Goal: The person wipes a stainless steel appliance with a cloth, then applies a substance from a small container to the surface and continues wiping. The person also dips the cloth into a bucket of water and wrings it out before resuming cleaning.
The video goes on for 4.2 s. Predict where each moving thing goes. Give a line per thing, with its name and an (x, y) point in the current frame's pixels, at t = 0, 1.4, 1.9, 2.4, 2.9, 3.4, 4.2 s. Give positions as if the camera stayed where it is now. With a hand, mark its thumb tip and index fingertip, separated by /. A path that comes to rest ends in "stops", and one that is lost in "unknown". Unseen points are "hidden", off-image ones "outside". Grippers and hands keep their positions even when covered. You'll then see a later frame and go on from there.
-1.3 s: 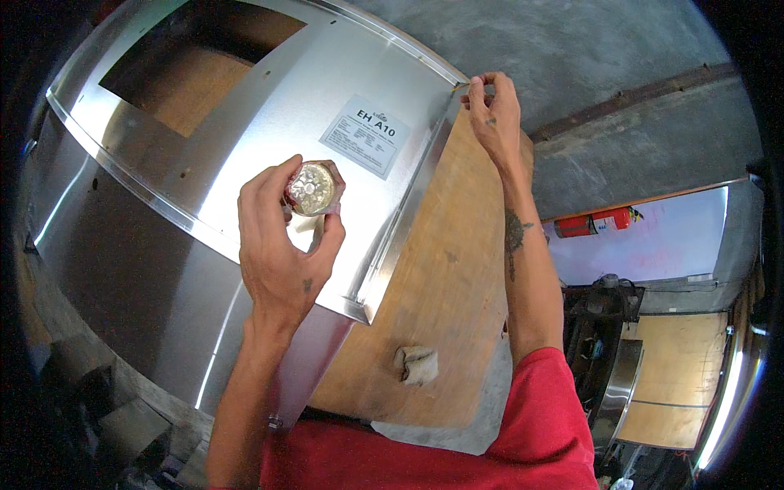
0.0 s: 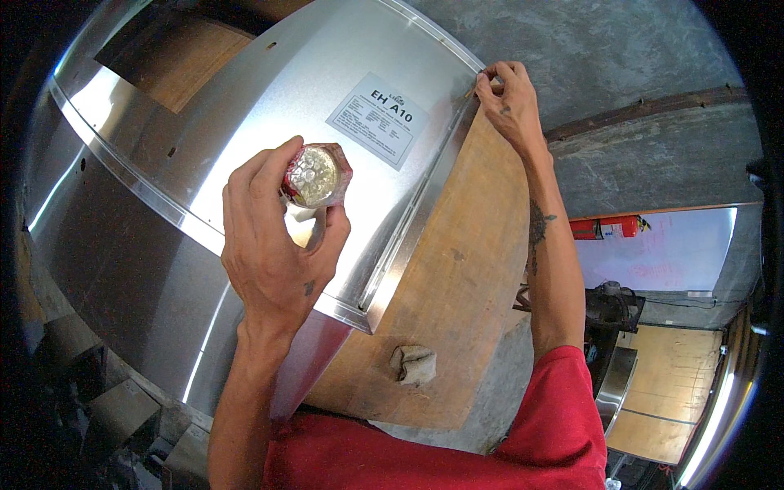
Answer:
thin applicator stick: hidden hidden (356, 163) (393, 127) (485, 72) (479, 76) (479, 75)
right hand: (480, 75)/(486, 72) (487, 73)/(491, 71) (388, 163)/(394, 138) (428, 122)/(435, 103) (492, 59)/(498, 57) (489, 63)/(495, 62) (487, 64)/(492, 62)

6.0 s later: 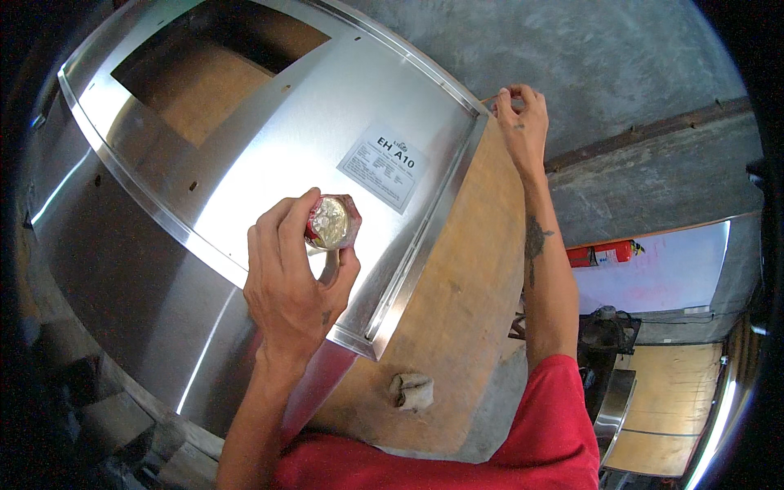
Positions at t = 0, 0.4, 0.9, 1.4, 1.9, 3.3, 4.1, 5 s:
small cut-down red metal can: (332, 222) (330, 220) (338, 246) (347, 486) (314, 481) hidden hidden hidden
thin applicator stick: (488, 99) (392, 195) (370, 256) hidden hidden hidden hidden hidden
beige wiping cloth: (412, 392) (412, 392) (412, 392) (412, 392) (412, 392) (412, 392) (341, 476) hidden
left hand: (333, 245)/(312, 193) (337, 245)/(309, 193) (345, 275)/(321, 219) outside/(340, 477) (313, 488)/(315, 472) (293, 377)/(292, 365) outside unknown
right hand: (502, 90)/(505, 92) (428, 187)/(431, 183) (395, 264)/(404, 239) (366, 458)/(369, 450) (326, 479)/(330, 479) (350, 481)/(358, 475) (340, 488)/(344, 475) unknown

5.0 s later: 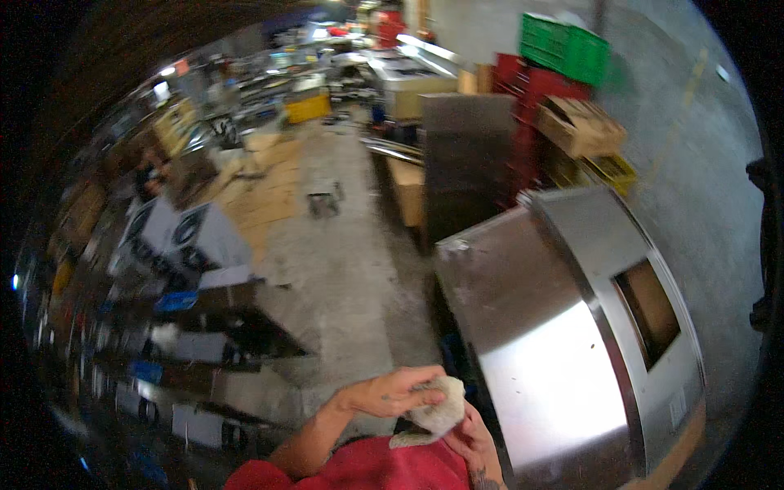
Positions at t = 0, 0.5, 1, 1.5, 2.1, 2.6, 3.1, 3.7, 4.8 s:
beige wiping cloth: (436, 408) (548, 290) (538, 220) (506, 187) (543, 201) (543, 199) (521, 192) (528, 213) (544, 226)
left hand: (440, 401)/(443, 396) (522, 289)/(528, 283) (498, 221)/(501, 223) (506, 185)/(511, 197) (545, 210)/(543, 206) (542, 208)/(542, 206) (525, 199)/(520, 197) (516, 213)/(516, 220) (476, 225)/(483, 226)
right hand: (465, 423)/(440, 393) (529, 289)/(537, 285) (527, 232)/(537, 227) (542, 186)/(546, 193) (582, 213)/(595, 219) (579, 216)/(594, 216) (580, 211)/(593, 215) (521, 217)/(529, 227) (537, 235)/(544, 226)

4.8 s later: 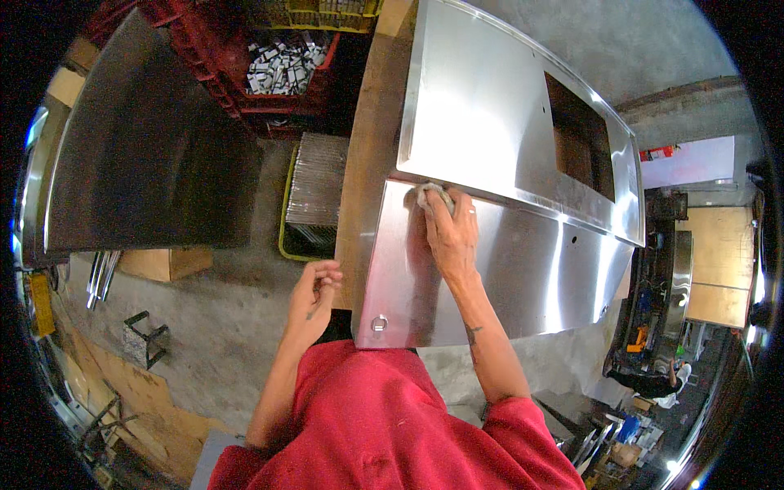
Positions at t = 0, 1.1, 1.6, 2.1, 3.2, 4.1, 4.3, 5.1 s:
beige wiping cloth: (434, 197) (423, 195) (484, 206) (527, 217) hidden (484, 208) (537, 223) (593, 239)
left hand: (329, 280)/(334, 266) (310, 249)/(317, 232) (452, 119)/(465, 107) (442, 128)/(455, 102) (470, 138)/(469, 114) (443, 132)/(452, 107) (431, 127)/(448, 104) (427, 127)/(445, 104)
right hand: (422, 208)/(422, 188) (423, 209)/(423, 188) (488, 220)/(488, 204) (518, 226)/(525, 215) (531, 228)/(534, 217) (489, 225)/(490, 210) (534, 232)/(539, 221) (587, 243)/(593, 237)

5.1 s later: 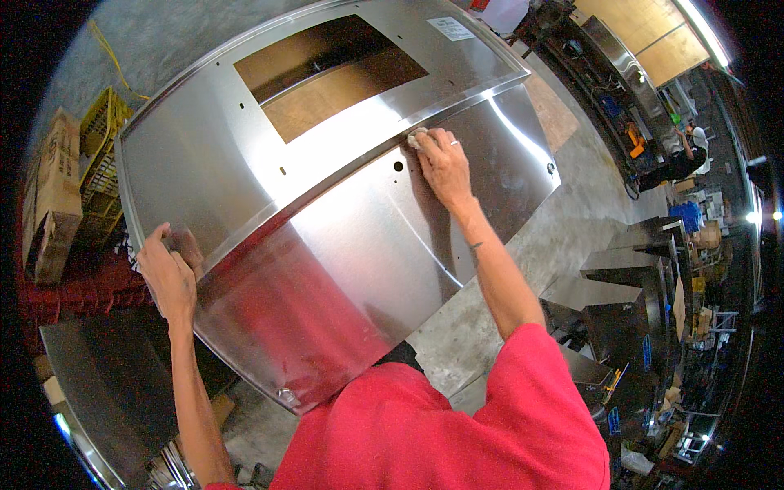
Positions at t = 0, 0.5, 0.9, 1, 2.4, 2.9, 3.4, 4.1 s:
beige wiping cloth: (418, 140) (422, 137) (397, 142) (422, 134) (506, 96) (496, 94) (486, 142) (593, 143)
left hand: (168, 256)/(162, 228) (169, 254)/(163, 225) (162, 262)/(156, 233) (161, 265)/(154, 235) (147, 282)/(134, 267) (146, 290)/(131, 276) (148, 280)/(136, 262) (151, 248)/(135, 225)
right hand: (417, 150)/(414, 139) (420, 149)/(421, 136) (399, 154)/(407, 139) (417, 144)/(425, 131) (503, 93)/(510, 89) (496, 92)/(502, 85) (493, 117)/(490, 121) (604, 131)/(604, 125)

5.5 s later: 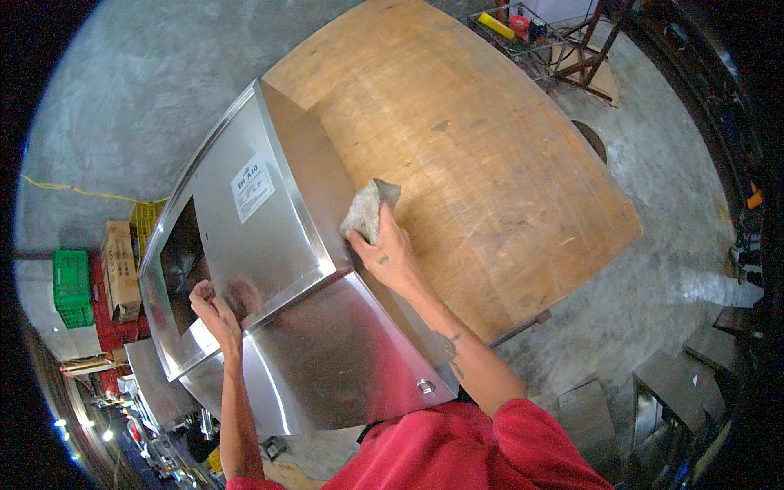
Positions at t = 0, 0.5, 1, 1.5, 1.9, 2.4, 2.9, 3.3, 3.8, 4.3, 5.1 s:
beige wiping cloth: (369, 211) (366, 225) (372, 215) (438, 230) (469, 252) (412, 353) (281, 400) (336, 391) (301, 175) (273, 103) (277, 118)
left hand: (213, 298)/(206, 283) (214, 299)/(206, 284) (213, 297)/(204, 281) (212, 300)/(204, 283) (218, 298)/(206, 282) (223, 319)/(215, 302) (262, 398)/(265, 374) (253, 415)/(253, 401) (201, 314)/(192, 298) (210, 325)/(198, 306) (216, 327)/(199, 304)
right hand: (352, 230)/(368, 206) (352, 238)/(368, 209) (372, 227)/(382, 205) (423, 238)/(437, 218) (490, 261)/(496, 232) (423, 373)/(437, 320) (293, 411)/(313, 389) (329, 387)/(344, 361) (310, 185)/(314, 171) (277, 106)/(287, 102) (289, 124)/(293, 118)

